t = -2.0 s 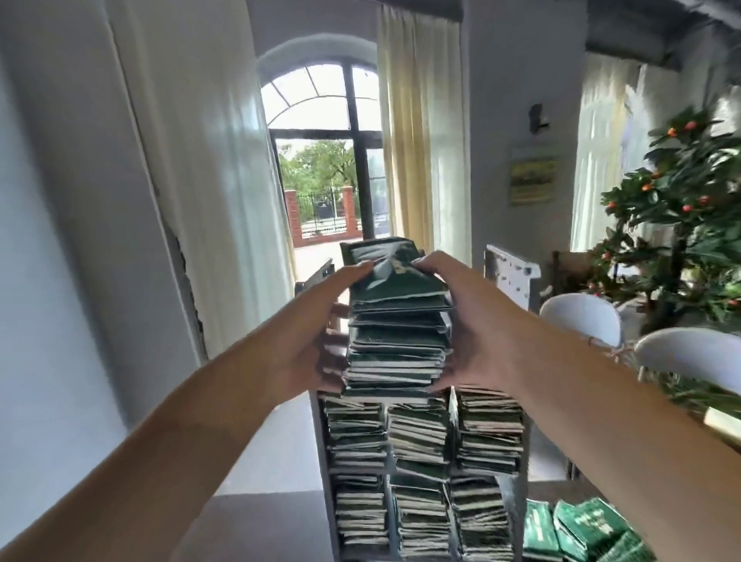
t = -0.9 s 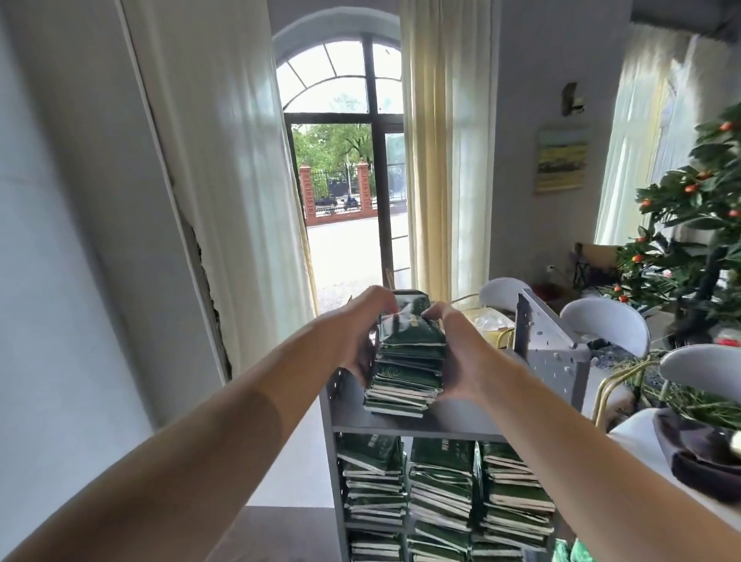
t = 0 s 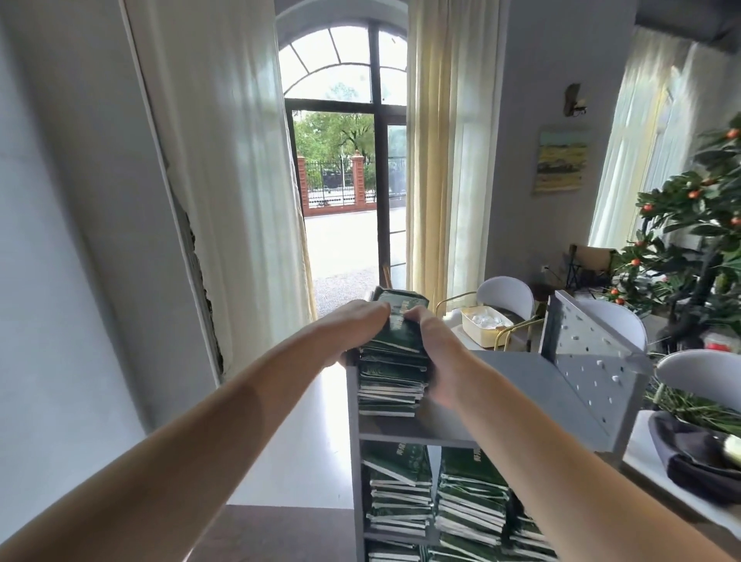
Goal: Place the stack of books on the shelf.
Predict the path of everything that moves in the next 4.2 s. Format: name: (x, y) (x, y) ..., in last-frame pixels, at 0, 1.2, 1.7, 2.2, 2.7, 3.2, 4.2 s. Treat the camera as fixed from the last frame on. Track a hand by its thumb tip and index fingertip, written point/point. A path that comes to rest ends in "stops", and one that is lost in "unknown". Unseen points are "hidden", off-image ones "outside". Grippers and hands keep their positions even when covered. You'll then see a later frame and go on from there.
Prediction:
tall stack of green packets: (391, 359) (399, 356) (397, 356) (394, 356) (396, 356) (400, 358) (464, 371)
left hand: (386, 305)/(388, 331) (378, 293)/(369, 291) (394, 312)/(383, 309) (393, 307)/(384, 321) (398, 317)/(391, 285) (426, 346)/(413, 309) (490, 354)/(482, 316)
right hand: (401, 316)/(388, 340) (431, 310)/(431, 315) (404, 323)/(425, 346) (391, 317)/(397, 347) (429, 362)/(424, 359) (420, 358)/(417, 357) (517, 336)/(496, 356)

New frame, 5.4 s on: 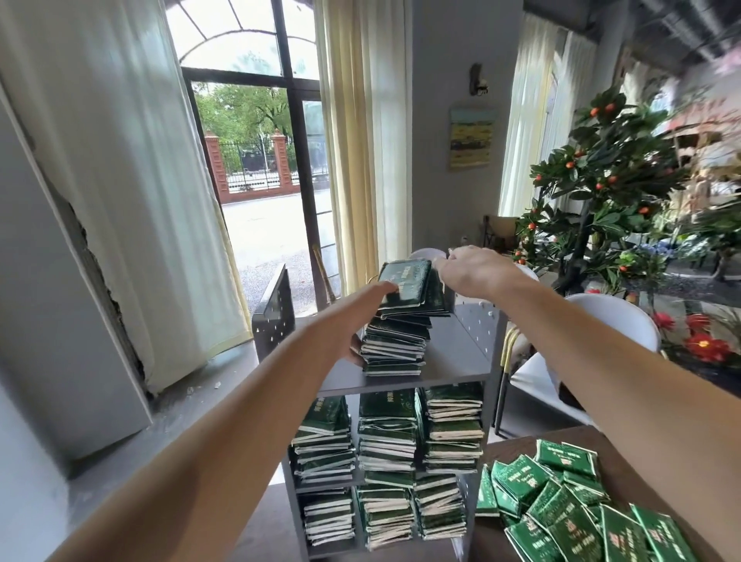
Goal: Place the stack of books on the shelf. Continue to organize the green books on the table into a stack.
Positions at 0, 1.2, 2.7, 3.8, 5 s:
tall stack of green packets: (401, 322) (453, 316) hidden hidden hidden
left hand: (397, 288)/(393, 313) (433, 265)/(411, 257) outside outside outside
right hand: (437, 257)/(452, 261) (460, 253)/(461, 250) outside outside/(571, 517) outside

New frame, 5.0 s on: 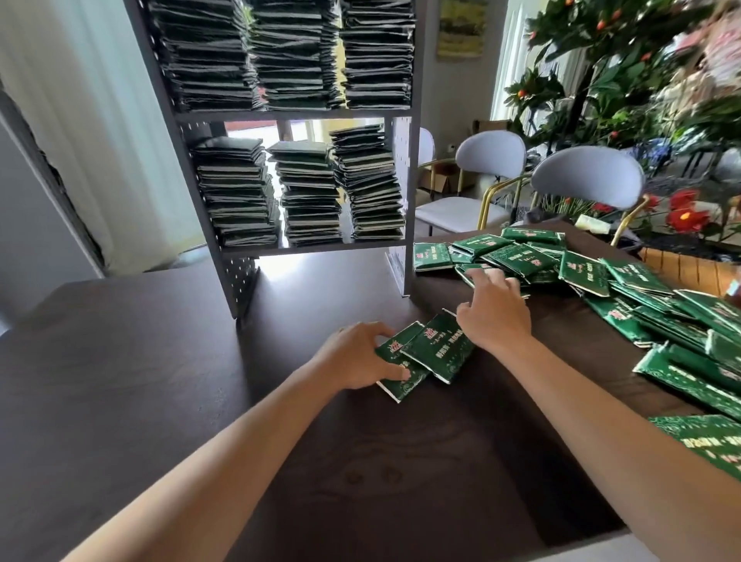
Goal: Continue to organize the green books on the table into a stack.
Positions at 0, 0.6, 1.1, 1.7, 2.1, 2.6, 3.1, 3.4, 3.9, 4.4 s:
small stack of green packets: (402, 365) (371, 370) (355, 374) (344, 403) (341, 397) (374, 346) (412, 351) stops
green packet: (440, 345) (440, 345) (440, 345) (330, 386) (325, 385) hidden hidden hidden hidden hidden
green packet: (477, 276) (470, 276) (430, 313) (373, 350) (365, 348) (370, 320) (411, 332) stops
green packet: hidden hidden hidden hidden hidden hidden hidden hidden (525, 260) (512, 273)
left hand: (410, 371)/(395, 330) (373, 372)/(364, 350) (355, 369)/(344, 368) (338, 341)/(326, 348) (344, 357)/(329, 317) (370, 360)/(362, 307) (408, 338)/(389, 306) (415, 335)/(392, 311) (410, 336)/(391, 314) (407, 333)/(387, 313)
right hand: (469, 306)/(469, 275) (484, 303)/(476, 279) (434, 327)/(421, 312) (399, 344)/(372, 340) (374, 331)/(384, 298) (399, 332)/(394, 284) (441, 298)/(440, 273) (477, 297)/(480, 275) (461, 281)/(487, 252) (471, 298)/(474, 285)

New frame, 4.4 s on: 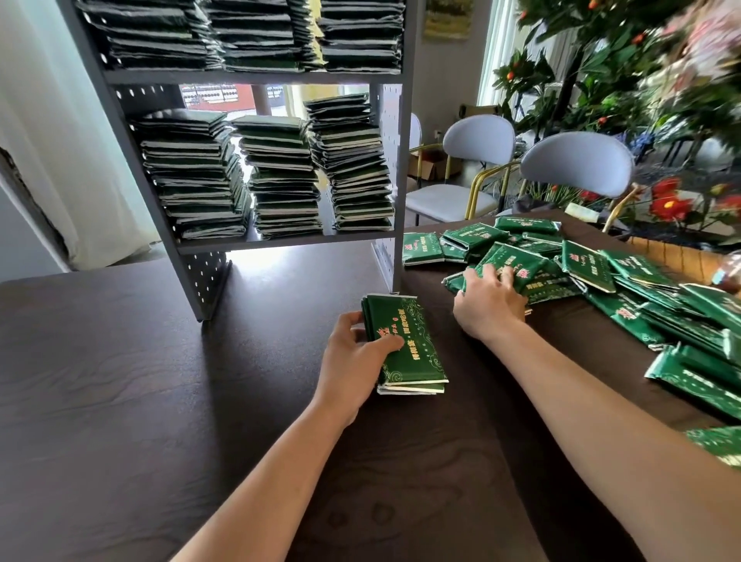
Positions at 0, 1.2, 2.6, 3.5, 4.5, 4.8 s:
small stack of green packets: (408, 360) (322, 377) (307, 388) (317, 382) (302, 389) (311, 387)
green packet: (404, 338) (318, 354) hidden hidden hidden hidden
green packet: hidden (367, 334) (314, 348) (314, 351) hidden hidden
green packet: hidden hidden (364, 325) (365, 328) (303, 351) (311, 351)
green packet: (512, 267) (443, 333) stops
left hand: (398, 337)/(375, 313) (319, 352)/(294, 324) (293, 331)/(303, 315) (292, 348)/(304, 319) (308, 340)/(302, 325) (314, 348)/(303, 331)
right hand: (466, 294)/(468, 279) (367, 364)/(358, 314) (311, 397)/(305, 343) (376, 367)/(363, 318) (334, 388)/(307, 348) (387, 367)/(360, 322)

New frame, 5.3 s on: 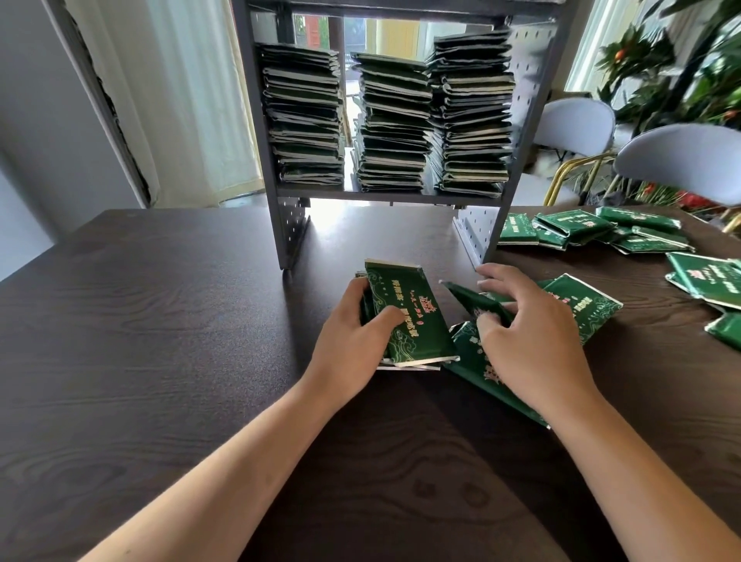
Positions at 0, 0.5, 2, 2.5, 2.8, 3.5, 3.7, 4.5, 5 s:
small stack of green packets: (399, 348) (394, 345) (404, 350) (403, 349) (405, 349) (408, 349) (400, 347) (429, 351) (435, 353)
green packet: (410, 313) (390, 330) hidden hidden hidden hidden hidden hidden hidden
green packet: (476, 301) (422, 319) (407, 316) (406, 315) (408, 315) (414, 320) (403, 308) hidden hidden
green packet: (489, 371) (489, 371) (498, 375) (491, 391) (475, 400) (471, 358) (449, 349) (437, 337) (439, 334)
left hand: (401, 311)/(397, 284) (413, 288)/(407, 272) (410, 307)/(361, 244) (405, 305)/(361, 245) (405, 305)/(362, 245) (410, 309)/(369, 247) (417, 311)/(382, 246) (429, 319)/(389, 254) (436, 318)/(395, 254)
right hand: (488, 311)/(473, 259) (427, 326)/(417, 280) (462, 353)/(450, 291) (448, 345)/(465, 307) (455, 341)/(458, 329) (491, 330)/(471, 296) (463, 318)/(461, 285) (459, 281)/(469, 254) (484, 285)/(480, 265)

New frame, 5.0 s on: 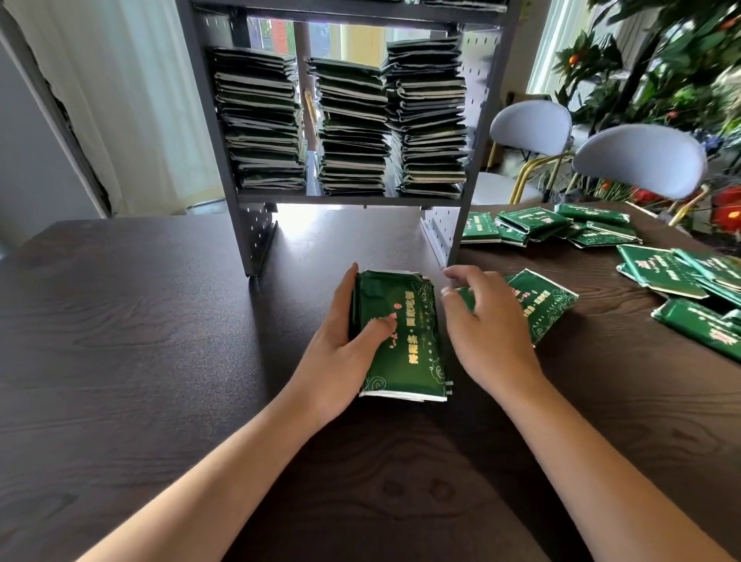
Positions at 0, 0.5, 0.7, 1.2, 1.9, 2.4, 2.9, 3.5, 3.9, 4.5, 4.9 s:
small stack of green packets: (401, 353) (398, 351) (395, 348) (393, 348) (392, 354) (392, 360) (392, 360) (392, 362) stops
green packet: (401, 335) (399, 332) (396, 328) (394, 327) (396, 339) (413, 356) (406, 364) (411, 367) (410, 366) (410, 378) (415, 379)
green packet: (538, 302) (519, 295) (506, 295) (464, 298) (410, 286) (392, 307) (389, 309) (395, 312) (402, 314) (403, 322) (414, 361)
green packet: (465, 298) (465, 298) (465, 298) (465, 298) (465, 298) (465, 298) (465, 298) (486, 299) (457, 300) (437, 281) (410, 304)
left hand: (399, 319)/(359, 257) (392, 314)/(359, 259) (391, 310)/(355, 256) (384, 309)/(355, 257) (384, 304)/(376, 270) (391, 310)/(372, 264) (381, 315)/(369, 272) (384, 314)/(371, 272) (383, 313)/(372, 268) (389, 323)/(388, 283) (397, 313)/(380, 275)
right hand: (446, 284)/(442, 264) (474, 329)/(459, 305) (461, 327)/(458, 294) (464, 307)/(454, 283) (427, 312)/(427, 299) (442, 337)/(411, 305) (433, 305)/(395, 258) (453, 320)/(456, 276) (465, 303)/(445, 284) (451, 291)/(441, 276) (432, 295)/(420, 282)

